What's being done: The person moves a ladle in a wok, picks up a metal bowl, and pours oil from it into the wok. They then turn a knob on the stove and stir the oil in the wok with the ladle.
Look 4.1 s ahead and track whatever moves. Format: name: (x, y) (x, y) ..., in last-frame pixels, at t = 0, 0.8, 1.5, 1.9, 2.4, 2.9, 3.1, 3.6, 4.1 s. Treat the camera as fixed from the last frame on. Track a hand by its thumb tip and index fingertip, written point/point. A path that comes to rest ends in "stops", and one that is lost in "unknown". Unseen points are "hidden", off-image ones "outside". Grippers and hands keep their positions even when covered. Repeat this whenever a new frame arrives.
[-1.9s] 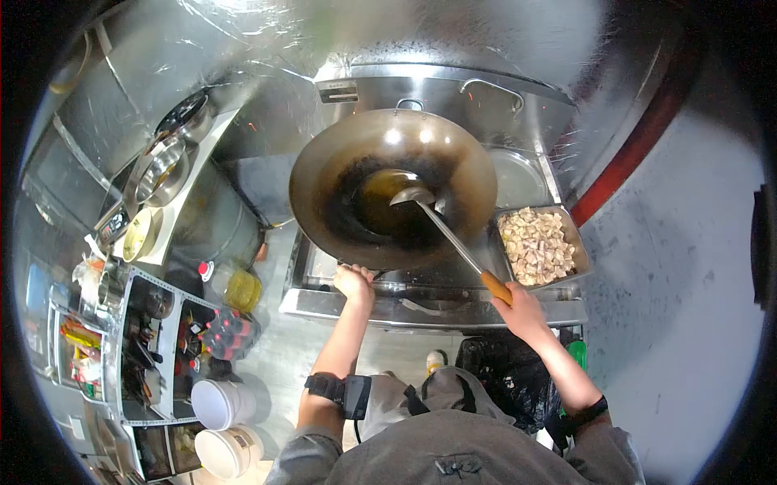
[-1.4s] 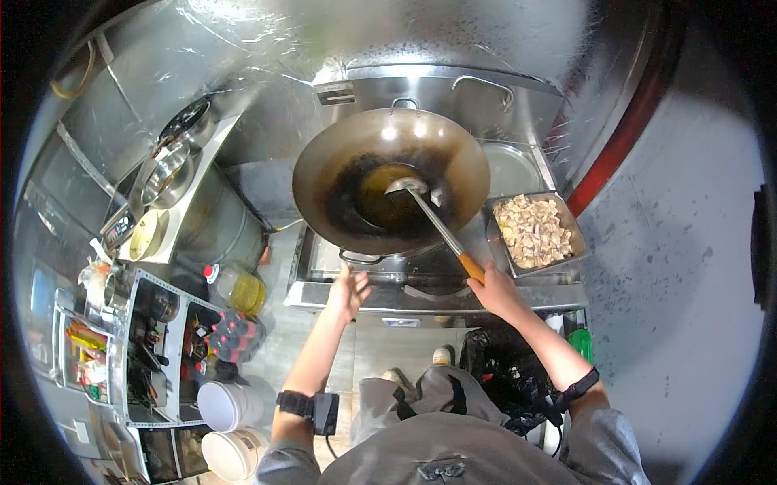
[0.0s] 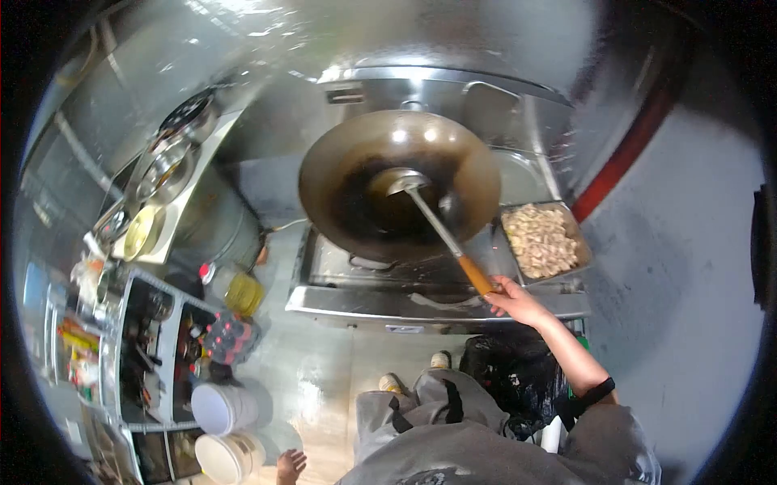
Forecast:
metal ladle with wooden handle: (442, 230) (442, 230) (433, 216) stops
left hand: (290, 448)/(296, 449) (282, 414)/(287, 414) (324, 456)/(329, 455) (321, 451)/(327, 451) (323, 445)/(328, 445) (315, 429)/(320, 429) stops
right hand: (486, 295)/(490, 280) (536, 318)/(534, 323) (462, 275)/(467, 265) (463, 273)/(467, 273) (470, 273)/(468, 278) (487, 276)/(478, 282) (486, 278)/(478, 283) (477, 276)/(472, 283) (476, 274)/(471, 281)

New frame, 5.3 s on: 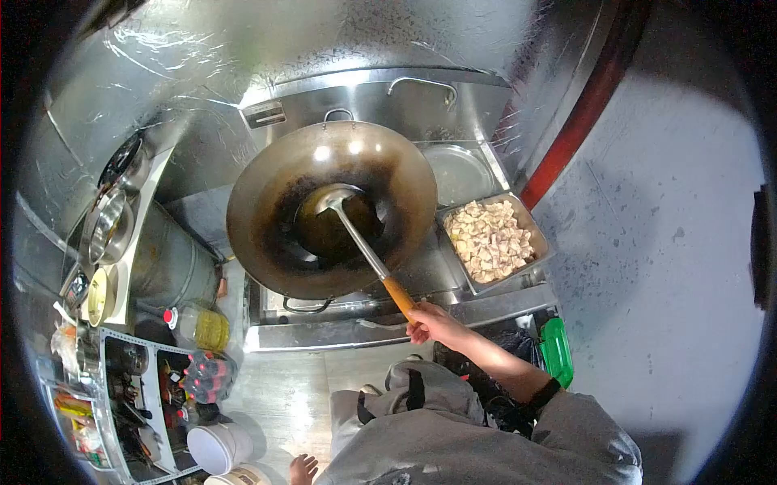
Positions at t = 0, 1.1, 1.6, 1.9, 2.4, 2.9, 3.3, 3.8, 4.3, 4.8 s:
metal ladle with wooden handle: (364, 247) (362, 247) (360, 247) (357, 247) (357, 246) (355, 249) (353, 243) (349, 253) (358, 245) (358, 245)
left hand: (303, 452)/(306, 451) (307, 450)/(311, 449) (309, 451)/(313, 449) (315, 454)/(320, 452) (313, 454)/(317, 452) (307, 449)/(312, 447) (309, 457)/(314, 456) (318, 465)/(324, 464) (314, 462)/(318, 460) (301, 446)/(305, 444)
right hand: (413, 310)/(410, 316) (409, 307)/(407, 314) (389, 307)/(398, 297) (391, 304)/(397, 303) (396, 305)/(400, 305) (404, 311)/(404, 304) (405, 300)/(405, 296) (392, 305)/(391, 312) (408, 294)/(408, 286) (437, 303)/(443, 317)

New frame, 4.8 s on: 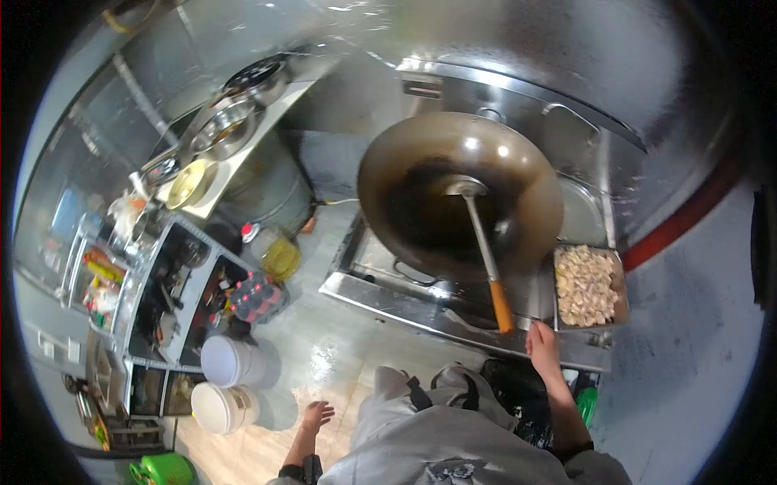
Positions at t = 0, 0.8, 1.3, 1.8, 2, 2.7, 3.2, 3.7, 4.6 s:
left hand: (326, 402)/(329, 403) (331, 428)/(335, 429) (330, 423)/(334, 423) (332, 427)/(337, 427) (352, 445)/(357, 444) (361, 457)/(366, 456) (324, 431)/(329, 430) (314, 373)/(318, 374) (322, 384)/(324, 385)
right hand: (533, 325)/(531, 340) (502, 298)/(496, 314) (496, 305)/(490, 310) (496, 306)/(489, 310) (498, 302)/(495, 308) (491, 303)/(493, 309) (527, 316)/(524, 316) (547, 356)/(543, 355) (540, 351)/(536, 351)

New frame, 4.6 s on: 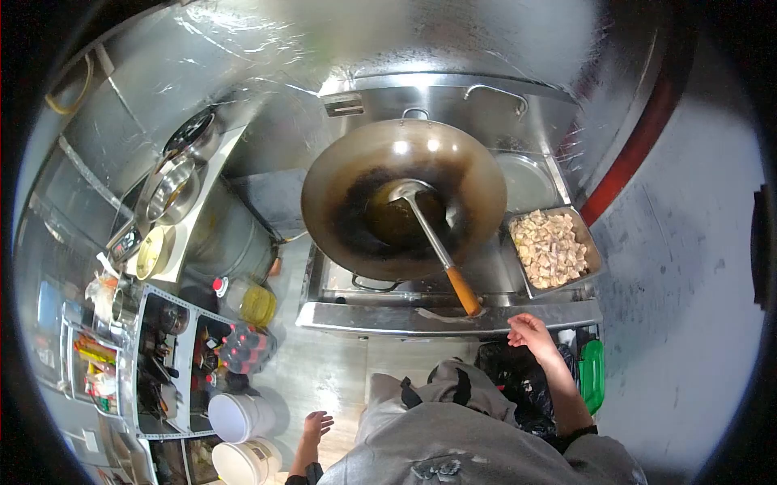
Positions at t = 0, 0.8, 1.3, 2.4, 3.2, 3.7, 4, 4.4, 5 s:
left hand: (324, 411)/(327, 412) (313, 451)/(317, 451) outside outside outside unknown
right hand: (515, 321)/(512, 323) (490, 393)/(493, 390) (510, 435)/(510, 430) outside outside unknown

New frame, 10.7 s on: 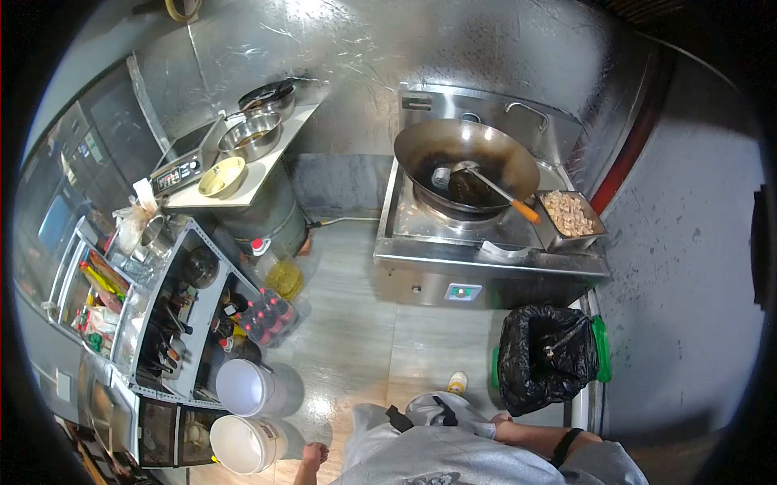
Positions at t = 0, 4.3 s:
left hand: (321, 444)/(326, 446) (331, 427)/(335, 431)

